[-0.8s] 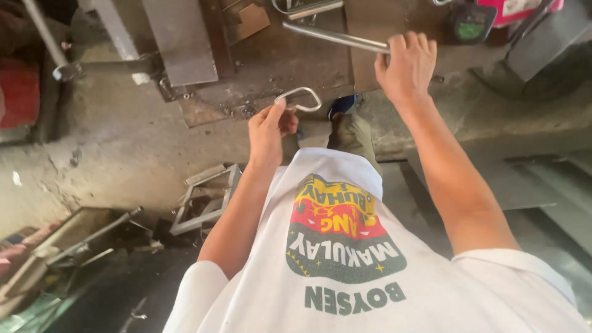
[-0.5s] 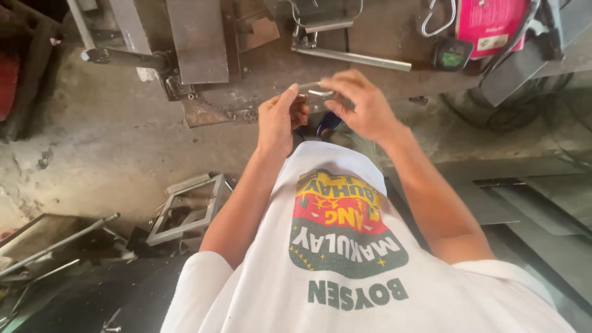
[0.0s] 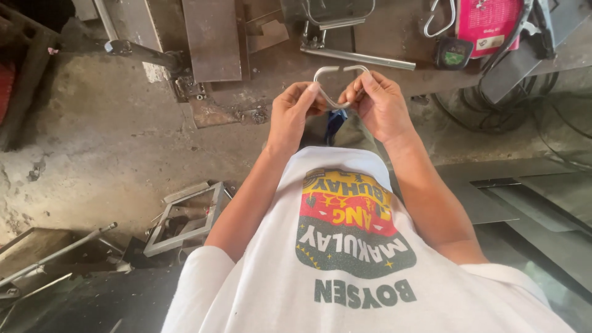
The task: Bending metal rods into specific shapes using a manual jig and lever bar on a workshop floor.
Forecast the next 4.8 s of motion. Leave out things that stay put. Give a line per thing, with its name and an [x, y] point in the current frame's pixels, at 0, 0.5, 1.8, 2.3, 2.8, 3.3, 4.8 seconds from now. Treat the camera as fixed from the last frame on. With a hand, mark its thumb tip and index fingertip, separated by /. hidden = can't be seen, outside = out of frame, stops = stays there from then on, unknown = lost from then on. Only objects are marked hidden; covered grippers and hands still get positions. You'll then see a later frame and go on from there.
heart-shaped bent metal rod: [340, 85] [422, 64] [483, 99] [444, 79] [450, 62] [486, 47] [332, 37]
heart-shaped bent metal rod: [439, 17] [439, 17] outside [414, 42] [407, 41] outside outside
dark locking pliers: [535, 23] [535, 23] [535, 23] [535, 23] [535, 23] [535, 23] outside
left hand: [311, 84]/[319, 85] [379, 71]/[381, 77] outside [392, 14]/[377, 43] [384, 19]/[372, 48] [434, 10]/[418, 9] [336, 50]/[333, 64]
right hand: [368, 72]/[358, 89] [449, 43]/[439, 64] [507, 84]/[498, 98] [477, 47]/[480, 72] [485, 38]/[481, 67] [496, 35]/[482, 42] outside

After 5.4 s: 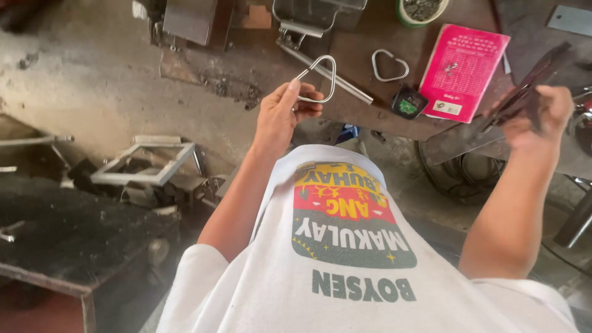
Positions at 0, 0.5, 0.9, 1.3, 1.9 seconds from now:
heart-shaped bent metal rod: [315, 80] [313, 70] [308, 69] [310, 76] [322, 51]
dark locking pliers: [525, 93] [358, 133] [349, 131] [345, 125] [333, 104]
left hand: [294, 81]/[312, 88] [285, 70]/[305, 75] [281, 71]/[300, 77] [285, 75]/[303, 82] [345, 176]/[340, 148]
right hand: [536, 88]/[512, 87] [354, 148]/[349, 125] [339, 148]/[332, 126] [339, 143]/[332, 123] [317, 124]/[319, 107]

